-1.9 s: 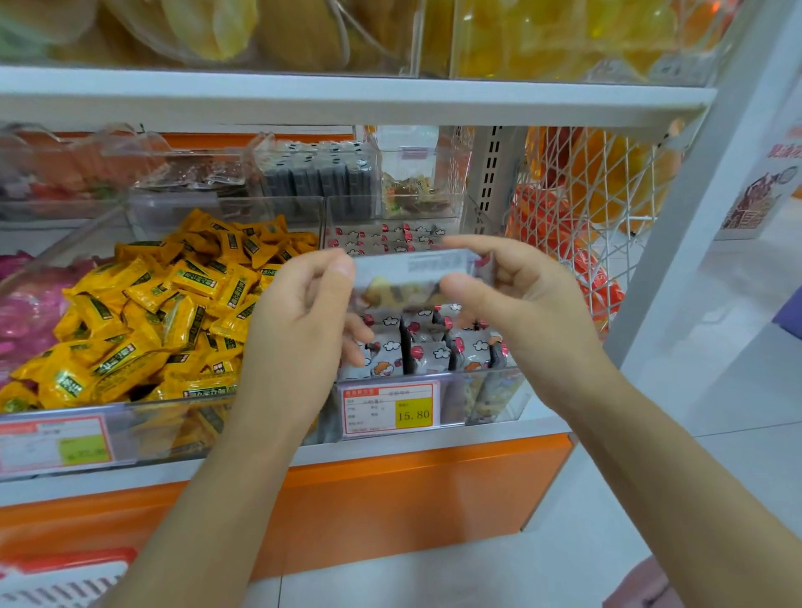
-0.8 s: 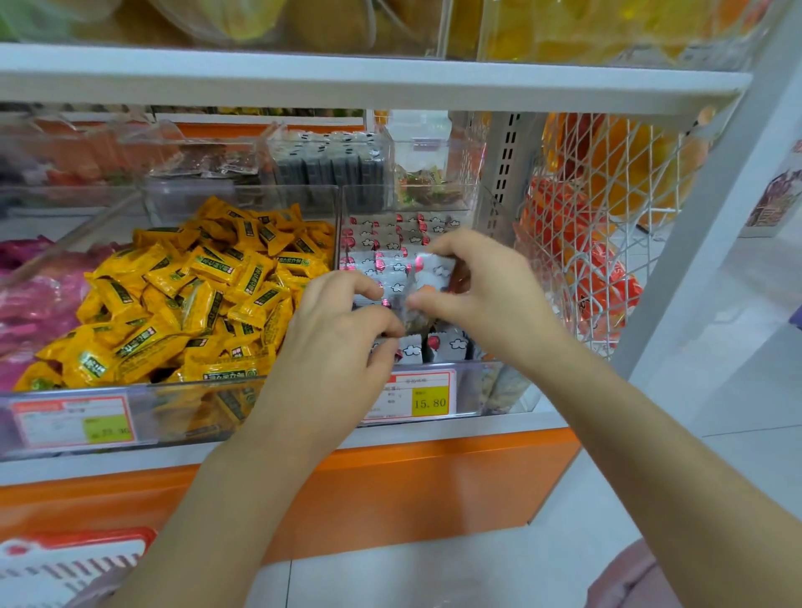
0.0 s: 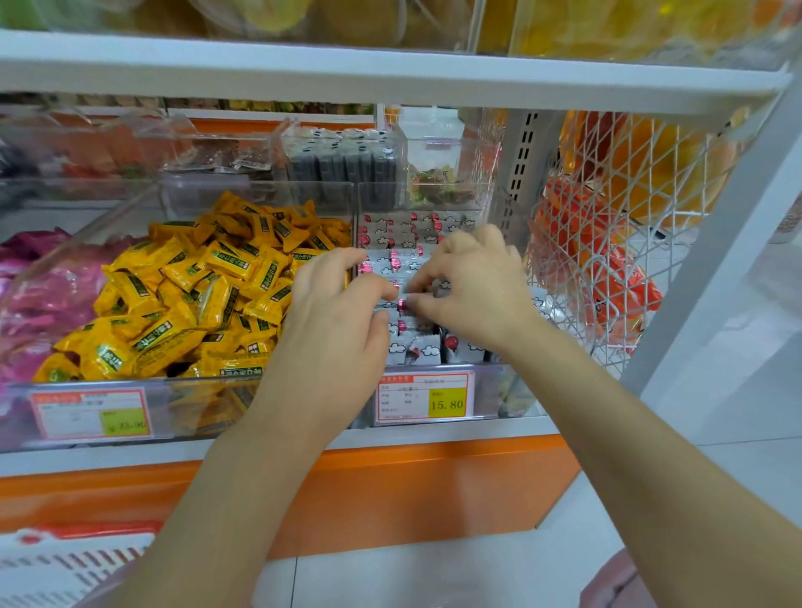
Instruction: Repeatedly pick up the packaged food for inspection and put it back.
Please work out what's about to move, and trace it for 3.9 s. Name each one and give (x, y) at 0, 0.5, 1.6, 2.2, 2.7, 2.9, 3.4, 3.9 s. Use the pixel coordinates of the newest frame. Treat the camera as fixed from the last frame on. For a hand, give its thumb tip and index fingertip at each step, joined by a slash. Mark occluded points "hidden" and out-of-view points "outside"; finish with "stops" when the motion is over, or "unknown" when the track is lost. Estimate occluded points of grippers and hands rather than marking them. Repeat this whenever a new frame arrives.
grey cartoon snack packet: (416, 302) (452, 255) (432, 259) (435, 283) (435, 299) (436, 295) (433, 259) (521, 247)
left hand: (376, 301)/(396, 283) (382, 286)/(386, 260) (359, 267)/(387, 238) (401, 277)/(405, 248) (394, 260)/(382, 290) (398, 261)/(393, 286) (394, 253)/(397, 244) (443, 301)/(427, 275)
right hand: (404, 289)/(405, 283) (501, 209)/(497, 220) (500, 240)/(506, 264) (469, 267)/(462, 255) (464, 266)/(458, 279) (468, 262)/(460, 277) (462, 276)/(463, 227) (532, 235)/(543, 232)

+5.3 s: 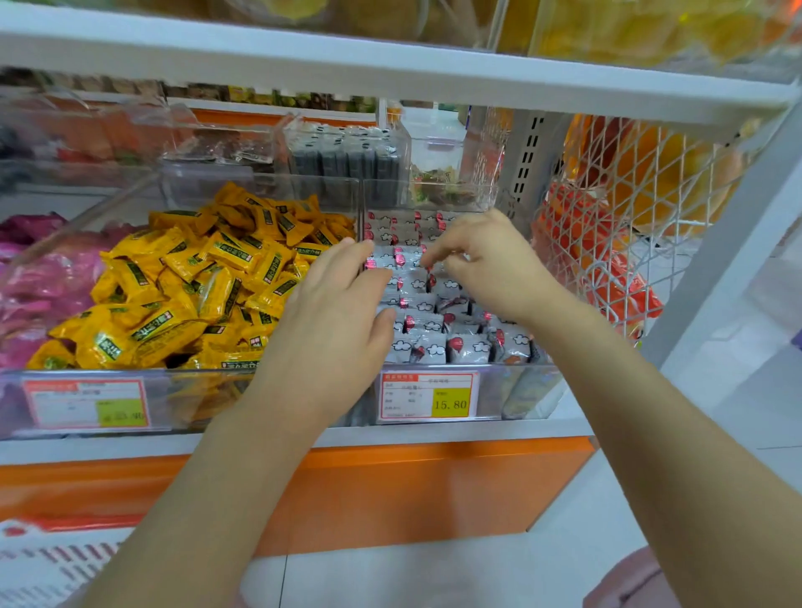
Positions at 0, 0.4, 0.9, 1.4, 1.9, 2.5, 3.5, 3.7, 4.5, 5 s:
grey cartoon snack packet: (414, 278) (415, 276) (478, 242) (465, 241) (477, 242) (474, 244) (479, 280) (477, 292) (482, 279) (495, 233)
left hand: (387, 301)/(387, 259) (388, 294)/(389, 255) (390, 272)/(380, 241) (365, 228)/(376, 278) (390, 254)/(401, 298) (379, 239)/(396, 255) (439, 307)/(438, 259) (461, 310)/(442, 284) (460, 290)/(442, 235) (418, 281)/(391, 217)
right hand: (447, 248)/(416, 259) (410, 257)/(417, 262) (546, 217)/(546, 224) (525, 261)/(504, 247) (542, 248)/(546, 251) (525, 258)/(537, 241) (519, 253)/(517, 246) (518, 252)/(514, 268) (526, 247)/(501, 260) (517, 229)/(527, 208)

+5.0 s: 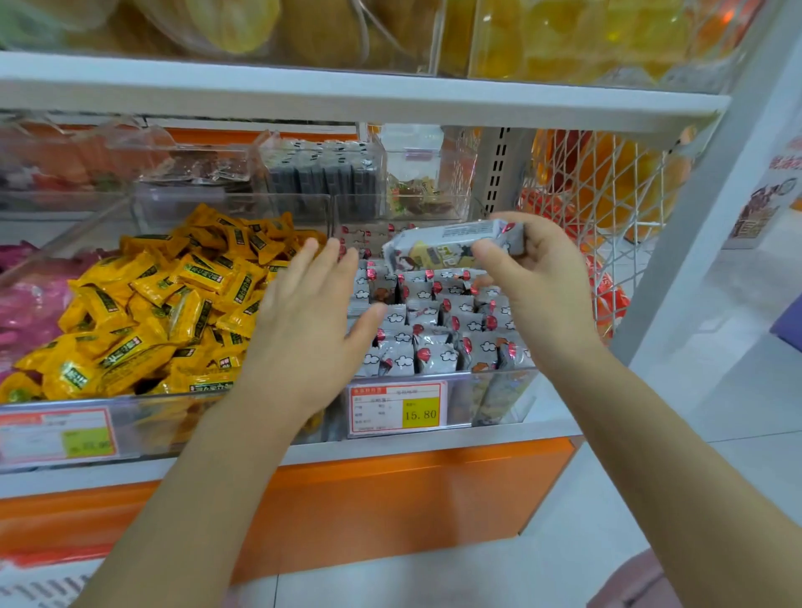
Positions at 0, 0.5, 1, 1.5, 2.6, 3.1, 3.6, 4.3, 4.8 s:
grey cartoon snack packet: (451, 246) (393, 273) (377, 294) (377, 294) hidden hidden hidden hidden hidden
grey cartoon snack packet: hidden hidden (378, 267) (403, 233) (402, 265) (418, 270) (409, 291) (415, 307) (435, 308)
left hand: (383, 295)/(355, 233) (385, 306)/(355, 237) (384, 306)/(355, 236) (374, 295)/(348, 231) (322, 266)/(346, 261) (355, 287)/(377, 248) (363, 273)/(369, 252) (366, 275)/(360, 305) (387, 280)/(391, 298)
right hand: (476, 240)/(486, 219) (374, 281)/(382, 242) (393, 245)/(378, 246) (439, 191)/(440, 196) (462, 289)/(458, 264) (487, 247)/(469, 273) (455, 280)/(447, 254) (450, 273)/(449, 293) (467, 264)/(474, 310)

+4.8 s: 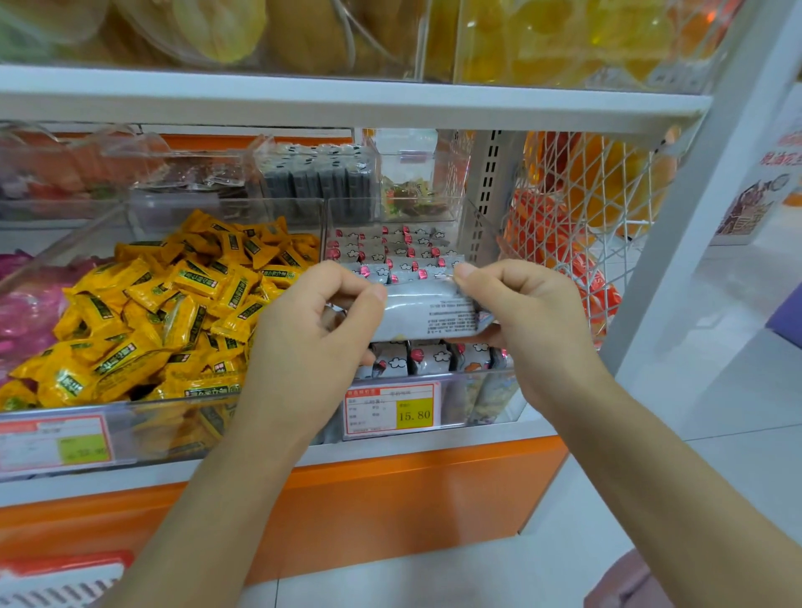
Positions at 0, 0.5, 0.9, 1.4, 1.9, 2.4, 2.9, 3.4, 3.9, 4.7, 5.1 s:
grey cartoon snack packet: (424, 310) (430, 318) (423, 295) (422, 248) (390, 247) (375, 276) hidden hidden hidden hidden hidden
grey cartoon snack packet: hidden hidden hidden hidden hidden hidden (380, 259) (444, 246) (390, 267) (406, 265) (399, 272)
left hand: (377, 283)/(381, 300) (382, 290)/(383, 323) (406, 301)/(394, 261) (388, 271)/(356, 216) (379, 302)/(349, 241) (377, 304)/(348, 237) (378, 304)/(349, 236) (355, 280)/(337, 238) (321, 256)/(342, 269) (336, 280)/(336, 262) (328, 261)/(333, 260)
right hand: (456, 265)/(465, 311) (467, 274)/(459, 309) (470, 256)/(467, 281) (447, 246)/(446, 222) (380, 242)/(392, 200) (373, 265)/(391, 284) (368, 254)/(378, 257) (491, 225)/(493, 235) (441, 294)/(439, 274) (469, 277)/(472, 270) (463, 282)/(469, 271)

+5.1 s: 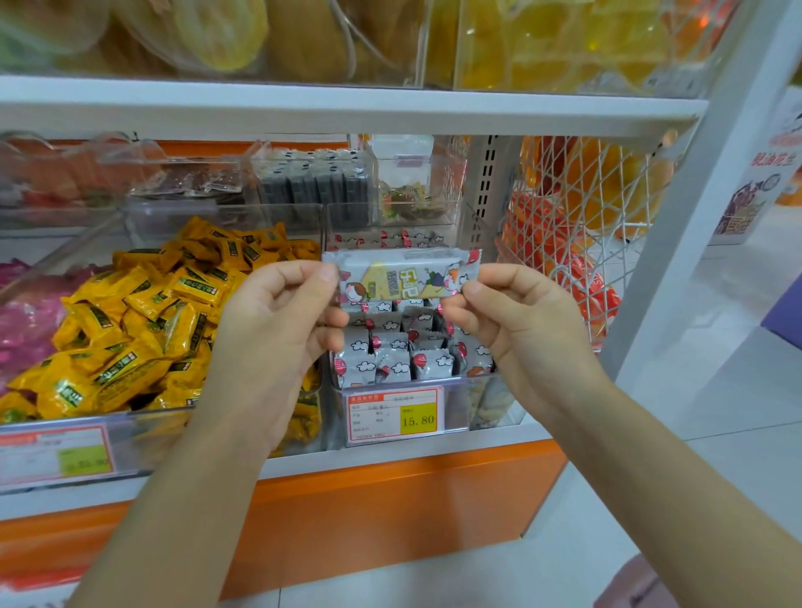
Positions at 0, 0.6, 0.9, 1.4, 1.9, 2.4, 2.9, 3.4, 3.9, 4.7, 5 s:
grey cartoon snack packet: (401, 277) (410, 296) (417, 309) (416, 323) (429, 314) (434, 278) (439, 234) (384, 250) hidden hidden hidden
grey cartoon snack packet: hidden hidden hidden hidden hidden hidden hidden hidden (377, 246) (416, 217) (424, 276)
left hand: (330, 268)/(335, 266) (366, 294)/(351, 286) (391, 306)/(365, 290) (374, 301)/(383, 315) (395, 304)/(399, 290) (408, 281)/(370, 230) (407, 288)/(374, 274) (395, 283)/(361, 274) (371, 290)/(361, 260) (362, 275)/(345, 236) (347, 271)/(354, 261)
right hand: (465, 287)/(470, 276) (460, 284)/(444, 265) (454, 282)/(454, 289) (439, 289)/(445, 308) (452, 283)/(455, 310) (452, 278)/(453, 235) (445, 222)/(460, 210) (372, 257)/(376, 243) (389, 223)/(369, 227) (461, 191)/(464, 192) (476, 259)/(481, 266)

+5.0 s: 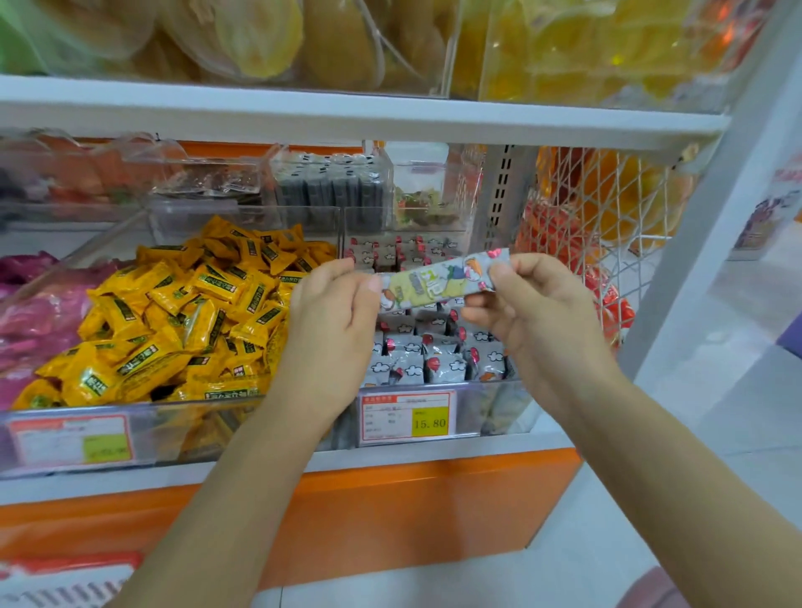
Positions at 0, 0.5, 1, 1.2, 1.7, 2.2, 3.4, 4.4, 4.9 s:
grey cartoon snack packet: (441, 281) (434, 279) (448, 276) (449, 276) (445, 292) (454, 313) (459, 236) hidden hidden
grey cartoon snack packet: hidden hidden hidden hidden hidden hidden hidden (384, 239) (406, 199)
left hand: (366, 273)/(372, 263) (361, 247)/(367, 268) (375, 304)/(388, 255) (391, 287)/(387, 253) (421, 298)/(415, 254) (426, 304)/(431, 275) (399, 286)/(367, 233) (389, 292)/(372, 246) (386, 289)/(367, 241)
right hand: (494, 265)/(498, 272) (488, 293)/(491, 296) (503, 294)/(516, 282) (504, 294)/(517, 278) (497, 294)/(498, 268) (487, 291)/(486, 307) (477, 227)/(486, 217) (388, 231)/(379, 232) (422, 173)/(426, 182)

